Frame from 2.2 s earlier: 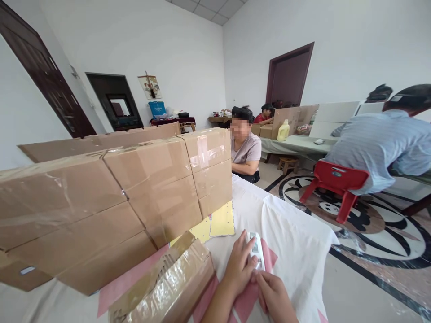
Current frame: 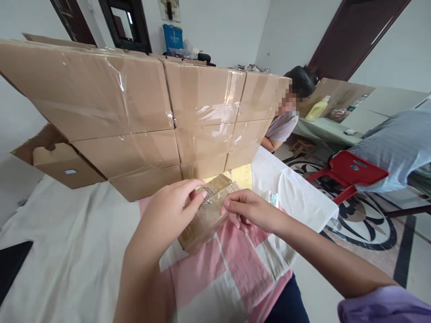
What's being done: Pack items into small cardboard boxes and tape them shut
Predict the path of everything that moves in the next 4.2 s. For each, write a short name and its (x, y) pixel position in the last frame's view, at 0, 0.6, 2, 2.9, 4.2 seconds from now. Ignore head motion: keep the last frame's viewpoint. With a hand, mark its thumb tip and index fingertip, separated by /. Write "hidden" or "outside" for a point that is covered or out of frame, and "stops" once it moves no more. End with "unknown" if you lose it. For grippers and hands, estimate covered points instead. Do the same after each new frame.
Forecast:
small taped cardboard box: (207, 215) (203, 214) (205, 206) (202, 208) (212, 207)
strip of clear tape: (215, 199) (207, 200) hidden hidden hidden
left hand: (202, 190)/(204, 190) (205, 201)/(202, 193) (223, 203)/(222, 185) (225, 204)/(222, 190) (232, 208)/(228, 196)
right hand: (224, 204)/(223, 215) (212, 204)/(214, 210) (227, 194)/(228, 198) (224, 194)/(225, 197) (240, 205)/(245, 218)

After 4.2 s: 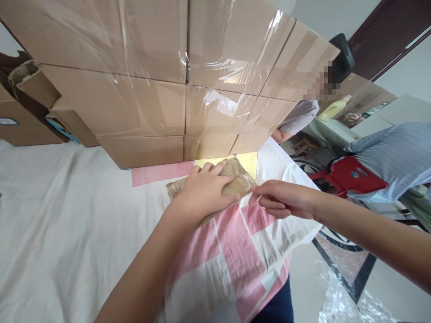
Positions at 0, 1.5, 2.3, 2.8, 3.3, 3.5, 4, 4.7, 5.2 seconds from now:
small taped cardboard box: (215, 188) (209, 198) (214, 194) (214, 196) (214, 196) (215, 193) (216, 197) (215, 191) (211, 191)
left hand: (241, 193)/(236, 180) (207, 188)/(209, 182) (206, 186)/(218, 171) (206, 188)/(217, 172) (203, 188)/(221, 176) (207, 187)/(228, 177) (228, 205)/(231, 184) (224, 203)/(232, 188) (232, 207)/(234, 186)
right hand: (250, 192)/(255, 205) (236, 179)/(240, 174) (233, 176)/(237, 169) (231, 178)/(227, 168) (223, 177)/(217, 163) (223, 176)/(220, 166) (224, 176)/(226, 167) (233, 169)/(230, 165) (237, 163)/(233, 167)

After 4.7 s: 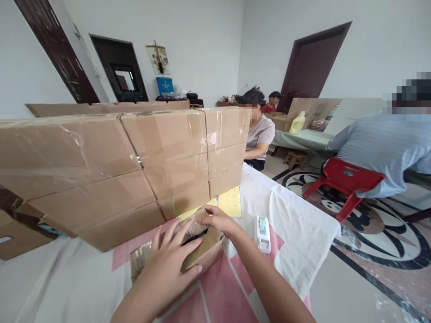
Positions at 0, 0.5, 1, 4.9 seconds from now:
small taped cardboard box: (185, 251) (181, 250) (187, 244) (205, 233)
left hand: (195, 263)/(204, 242) (201, 268)/(204, 239) (203, 243)/(206, 225) unknown
right hand: (200, 220)/(199, 216) (205, 212)/(204, 216) (204, 212)/(203, 215) (198, 215)/(184, 220)

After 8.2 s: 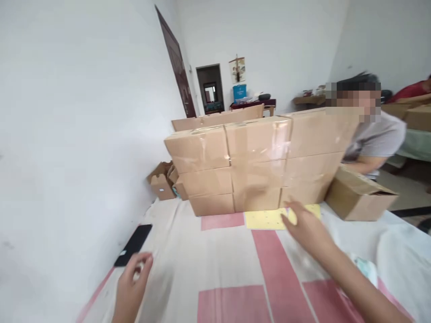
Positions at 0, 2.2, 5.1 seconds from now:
open cardboard box with notched flaps: (162, 182) (275, 260) (293, 270)
blue and yellow printed packet: hidden (278, 292) (262, 318)
left hand: (153, 259)/(150, 258) (251, 294)/(241, 254) (260, 266)/(252, 243)
right hand: (286, 215)/(284, 203) outside/(242, 321) outside/(292, 322)

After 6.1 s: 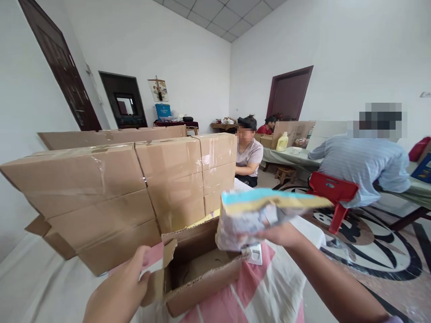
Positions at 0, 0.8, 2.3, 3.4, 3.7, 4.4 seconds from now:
open cardboard box with notched flaps: (200, 268) (203, 271) (208, 259) (206, 262) (210, 260) (206, 259)
blue and yellow printed packet: (259, 215) (183, 248) (207, 262) stops
right hand: (247, 231)/(231, 218) (198, 253)/(184, 237) (232, 245)/(226, 249) (238, 248)/(222, 246) (231, 242)/(222, 227) (230, 224)/(224, 216)

